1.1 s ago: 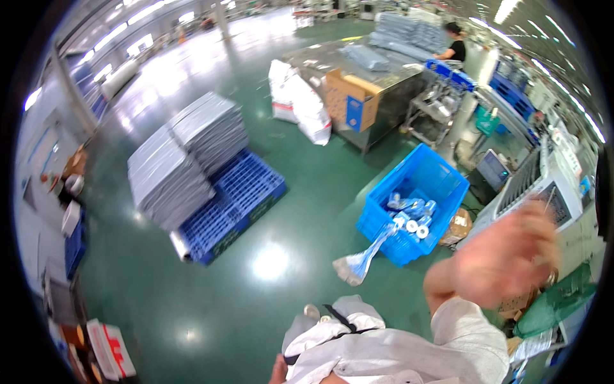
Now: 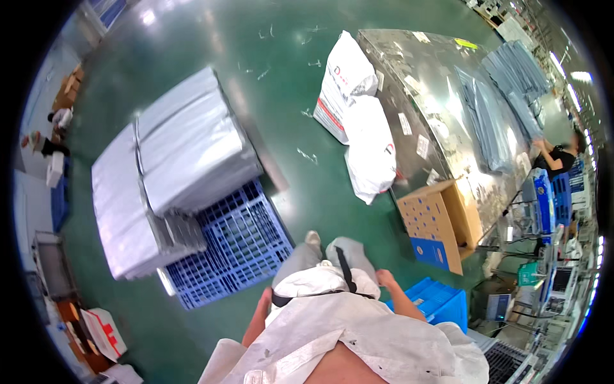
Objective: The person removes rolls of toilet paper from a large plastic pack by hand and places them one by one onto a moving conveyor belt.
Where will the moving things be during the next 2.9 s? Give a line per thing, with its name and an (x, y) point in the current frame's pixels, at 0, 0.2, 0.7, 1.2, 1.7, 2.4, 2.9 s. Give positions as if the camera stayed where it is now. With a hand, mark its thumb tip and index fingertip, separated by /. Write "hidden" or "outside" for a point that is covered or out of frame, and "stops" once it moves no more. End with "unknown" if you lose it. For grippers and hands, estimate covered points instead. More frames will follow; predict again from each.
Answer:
left hand: (270, 275)/(274, 278) (267, 138)/(269, 140) (256, 101)/(259, 104) (259, 14)/(258, 14) (314, 1)/(313, 3) outside (407, 4)/(406, 6)
right hand: (371, 271)/(371, 272) (365, 215)/(364, 217) (320, 63)/(319, 64) (326, 38)/(325, 40) (359, 3)/(358, 4) (401, 23)/(401, 24) (449, 5)/(449, 6)

